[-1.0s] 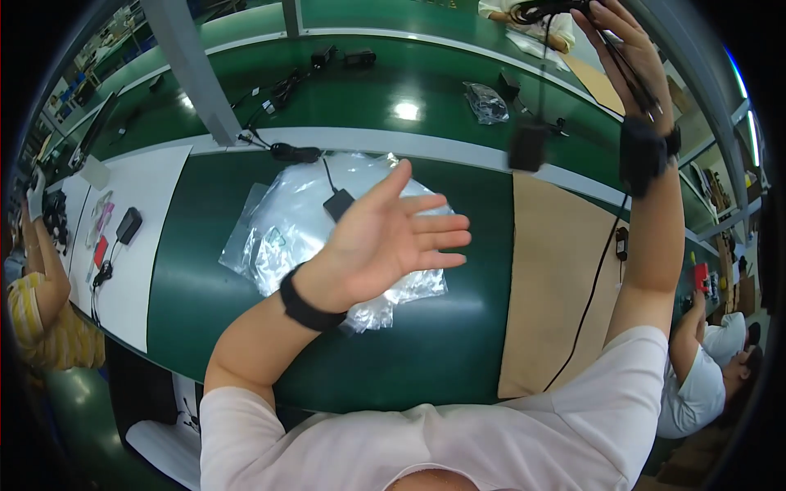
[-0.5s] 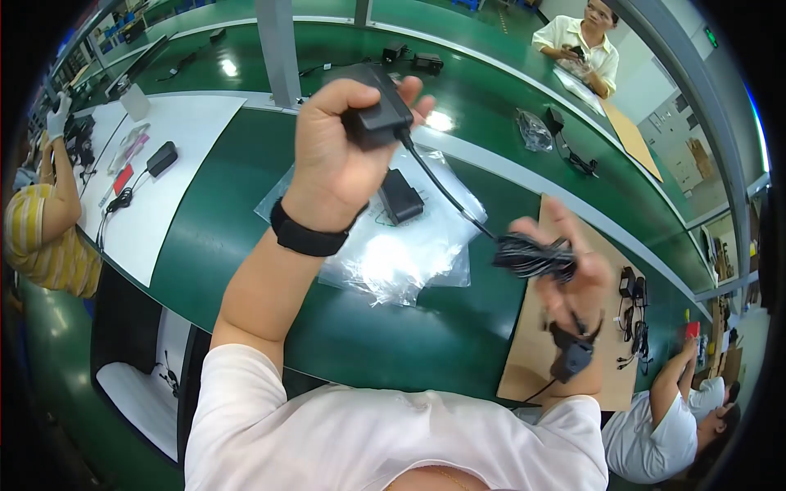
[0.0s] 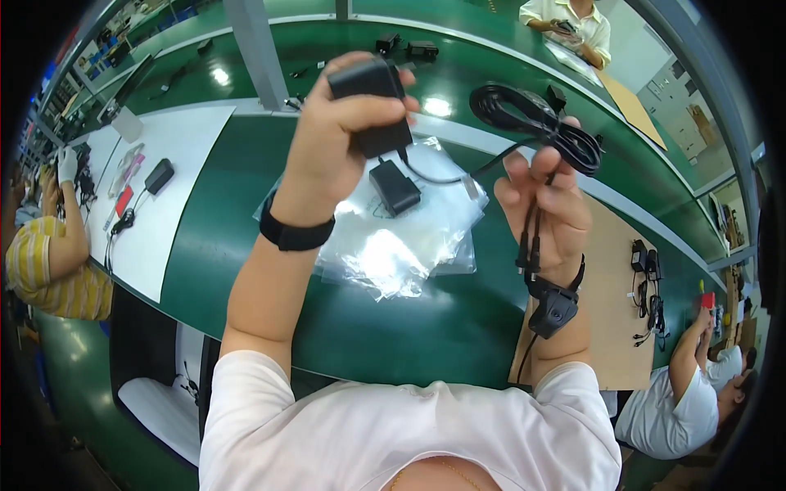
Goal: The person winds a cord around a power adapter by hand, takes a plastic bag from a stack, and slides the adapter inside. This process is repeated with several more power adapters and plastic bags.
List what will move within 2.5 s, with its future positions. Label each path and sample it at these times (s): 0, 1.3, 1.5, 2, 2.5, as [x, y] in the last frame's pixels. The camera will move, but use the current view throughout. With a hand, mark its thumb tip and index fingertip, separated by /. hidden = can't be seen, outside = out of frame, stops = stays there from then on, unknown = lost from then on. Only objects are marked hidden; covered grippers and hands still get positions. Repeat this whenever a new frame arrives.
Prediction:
black power adapter with bundled cord: [371, 106] [420, 152] [410, 147] [397, 141] [419, 152]
left hand: [394, 107]/[376, 61] [432, 116]/[455, 111] [436, 127]/[428, 102] [450, 163]/[417, 99] [454, 152]/[433, 117]
right hand: [541, 198]/[553, 109] [506, 180]/[491, 187] [490, 194]/[480, 181] [473, 144]/[453, 149] [460, 167]/[444, 154]

